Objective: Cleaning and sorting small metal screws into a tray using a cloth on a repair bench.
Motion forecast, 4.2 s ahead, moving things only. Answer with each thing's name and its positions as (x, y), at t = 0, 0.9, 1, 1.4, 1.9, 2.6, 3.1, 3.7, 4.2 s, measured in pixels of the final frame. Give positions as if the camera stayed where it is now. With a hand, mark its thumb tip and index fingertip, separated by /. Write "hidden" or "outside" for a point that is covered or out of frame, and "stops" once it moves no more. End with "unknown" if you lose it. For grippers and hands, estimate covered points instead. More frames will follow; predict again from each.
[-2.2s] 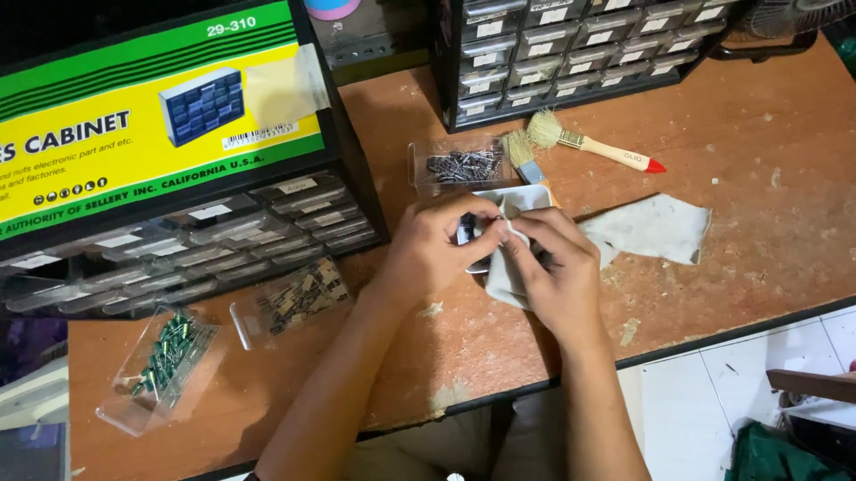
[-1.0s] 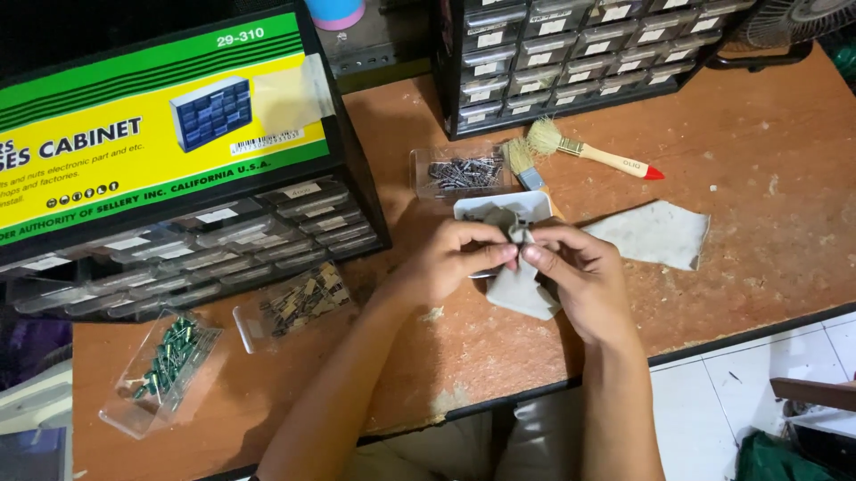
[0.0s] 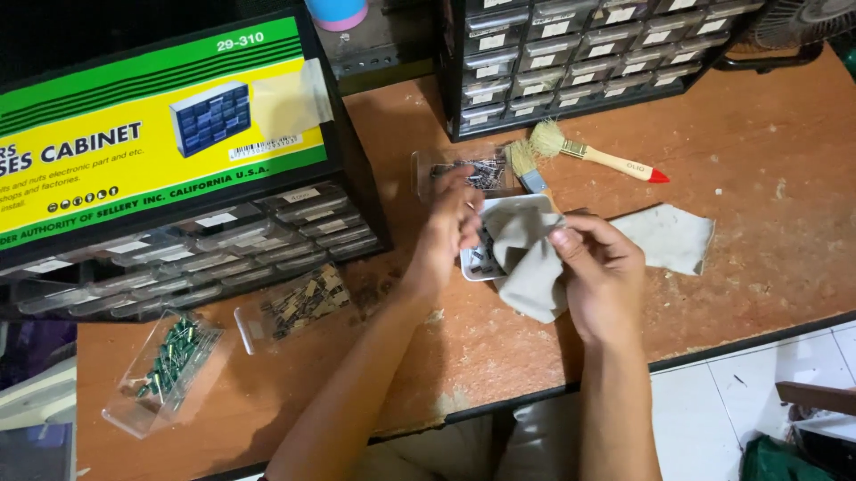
small dark component with metal leads: hidden (516, 219) (507, 210) (509, 224) (518, 229) (524, 241) (519, 230) (516, 229) (514, 221)
left hand: (462, 181)/(473, 169) (503, 217)/(511, 202) (503, 221)/(511, 202) (506, 229)/(510, 193) (516, 240)/(507, 200) (515, 245)/(504, 209) (514, 240)/(505, 222) (513, 235)/(498, 226) (504, 226)/(493, 217)
right hand: (552, 232)/(554, 225) (533, 229)/(537, 227) (535, 229)/(541, 227) (514, 235)/(519, 227) (553, 220)/(558, 205) (540, 246)/(534, 232) (529, 234)/(530, 226) (523, 242)/(534, 228) (528, 231)/(532, 221)

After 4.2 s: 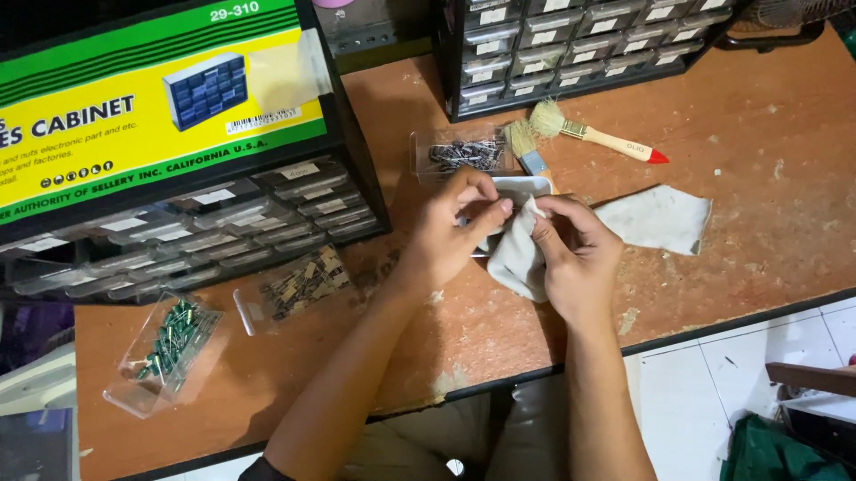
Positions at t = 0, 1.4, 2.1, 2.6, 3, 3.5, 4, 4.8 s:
light grey wiping cloth: (518, 251) (516, 254) (522, 256) (559, 235) (596, 229) (581, 232) (544, 245) (528, 248)
small dark component with metal leads: (514, 203) (521, 214) (532, 209) (470, 154) hidden hidden hidden hidden
left hand: (503, 208)/(493, 199) (516, 212)/(515, 192) (520, 216)/(527, 205) (473, 155)/(470, 156) (476, 213)/(486, 205) (474, 218)/(471, 219) (504, 205)/(508, 193) (522, 221)/(515, 202)
right hand: (527, 213)/(531, 203) (527, 218)/(536, 211) (539, 219)/(548, 205) (606, 204)/(613, 195) (669, 217)/(684, 203) (627, 205)/(630, 200) (557, 218)/(568, 197) (533, 215)/(538, 201)

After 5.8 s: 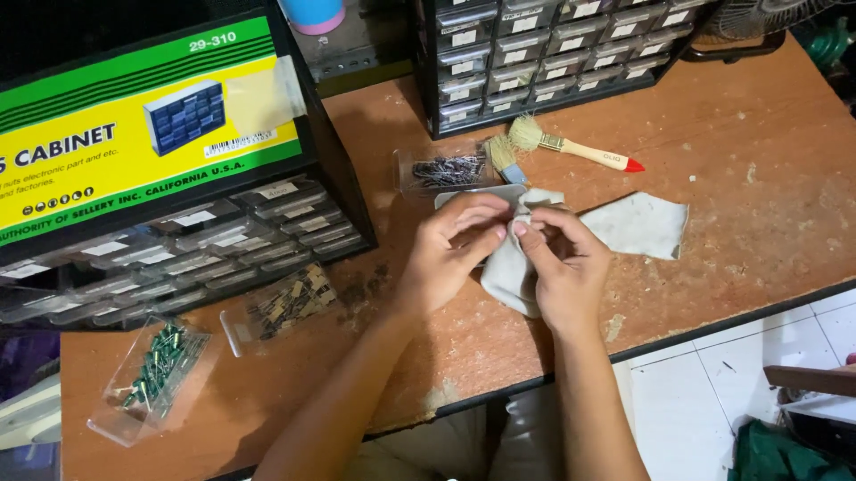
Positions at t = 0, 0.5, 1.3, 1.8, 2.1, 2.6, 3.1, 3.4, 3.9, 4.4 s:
light grey wiping cloth: (511, 263) (526, 255) (519, 254) (523, 260) (548, 250) (551, 251) (542, 253) (534, 253) (499, 261) (509, 265)
small dark component with metal leads: (508, 227) (514, 216) (489, 212) (510, 227) hidden hidden hidden hidden hidden hidden
left hand: (506, 230)/(508, 198) (495, 218)/(502, 207) (477, 215)/(485, 200) (504, 233)/(499, 217) (441, 165)/(439, 159) (485, 245)/(476, 232) (475, 221)/(474, 215) (477, 212)/(487, 204) (474, 230)/(485, 215) (475, 221)/(483, 212)
right hand: (517, 223)/(523, 220) (545, 220)/(548, 213) (533, 221)/(532, 215) (535, 226)/(539, 220) (579, 208)/(579, 203) (585, 211)/(584, 205) (566, 212)/(571, 205) (552, 215)/(557, 206) (484, 229)/(487, 215) (512, 228)/(522, 223)

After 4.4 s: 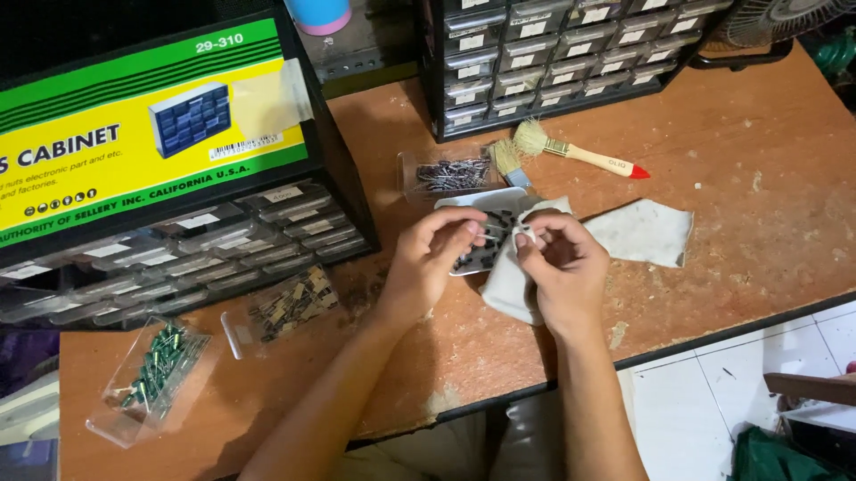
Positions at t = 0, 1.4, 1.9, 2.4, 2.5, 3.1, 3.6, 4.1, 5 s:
small dark component with metal leads: (492, 232) (498, 238) (490, 235) (495, 236) (495, 236) (497, 248) (504, 251) (501, 244) (480, 213)
left hand: (479, 228)/(487, 219) (497, 233)/(504, 247) (482, 238)/(482, 237) (485, 241)/(487, 229) (487, 244)/(488, 232) (499, 249)/(498, 255) (499, 255)/(497, 242) (499, 244)/(498, 239) (474, 222)/(488, 184)
right hand: (516, 235)/(526, 229) (526, 245)/(516, 233) (488, 240)/(494, 231) (501, 240)/(502, 230) (496, 242)/(499, 234) (505, 258)/(503, 246) (509, 244)/(507, 238) (511, 239)/(511, 230) (519, 229)/(523, 214)

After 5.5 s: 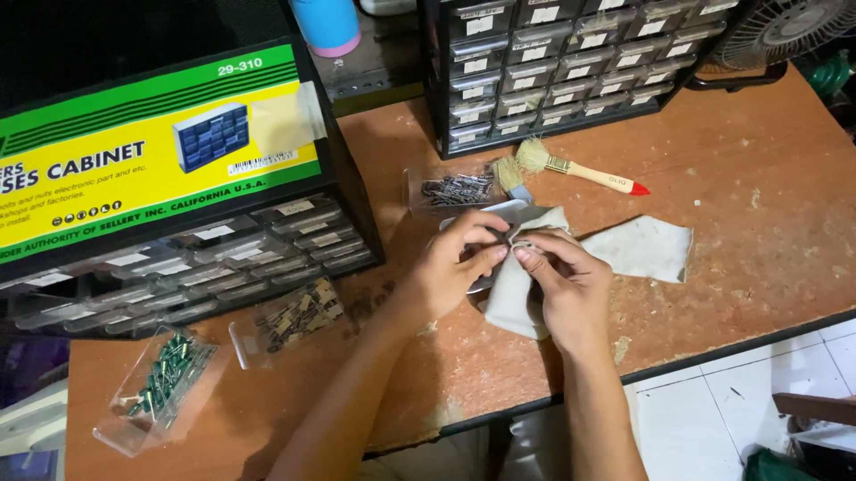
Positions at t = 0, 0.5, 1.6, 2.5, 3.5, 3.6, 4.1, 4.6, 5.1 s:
small dark component with metal leads: (510, 246) (517, 239) (515, 241) (508, 231) (514, 248) (495, 228) hidden hidden hidden
small dark component with metal leads: hidden hidden hidden hidden hidden hidden hidden (501, 225) (514, 248)
left hand: (502, 252)/(509, 223) (504, 246)/(508, 236) (510, 239)/(514, 228) (491, 237)/(493, 226) (509, 260)/(498, 238) (491, 238)/(480, 230) (447, 198)/(471, 184) (487, 233)/(491, 189) (503, 252)/(510, 251)
right hand: (514, 250)/(512, 239) (527, 246)/(526, 232) (512, 250)/(518, 240) (525, 242)/(533, 237) (519, 241)/(530, 225) (538, 232)/(548, 220) (532, 234)/(543, 223) (523, 236)/(530, 225) (516, 252)/(525, 234)

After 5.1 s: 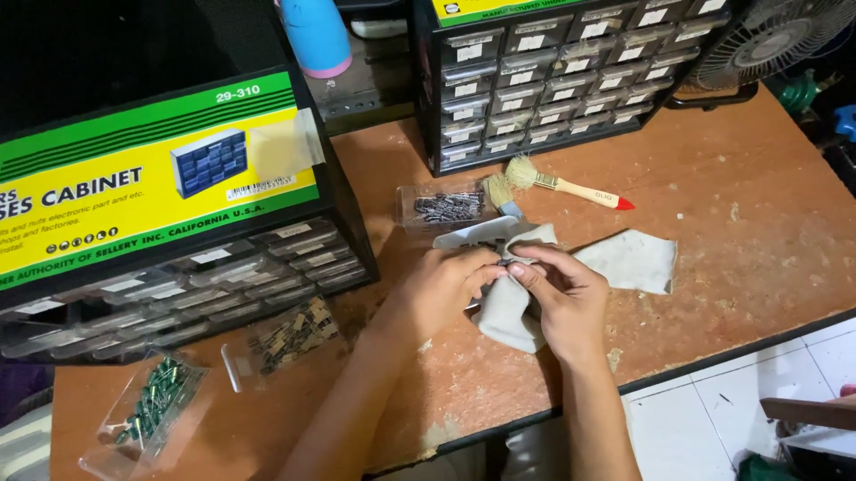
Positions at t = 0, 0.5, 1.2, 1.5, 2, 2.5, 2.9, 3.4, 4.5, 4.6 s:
light grey wiping cloth: (510, 299) (508, 302) (508, 295) (511, 296) (514, 295) (515, 298) (516, 299) (512, 296) (573, 270) (585, 268)
small dark component with metal leads: (506, 265) (511, 261) (504, 254) (508, 259) (521, 253) (521, 266) (525, 262) (525, 256) hidden hidden
left hand: (495, 269)/(502, 268) (490, 263)/(496, 273) (495, 262)/(497, 270) (504, 259)/(506, 263) (512, 261)/(512, 257) (513, 271)/(516, 263) (516, 267)/(516, 258) (518, 257)/(522, 248) (487, 266)/(498, 245) (505, 282)/(505, 255)
right hand: (507, 269)/(515, 251) (507, 271)/(524, 237) (502, 265)/(506, 253) (512, 267)/(516, 252) (526, 259)/(534, 242) (527, 276)/(531, 263) (528, 275)/(530, 259) (525, 260)/(529, 247) (638, 256)/(642, 251) (663, 254)/(667, 256)

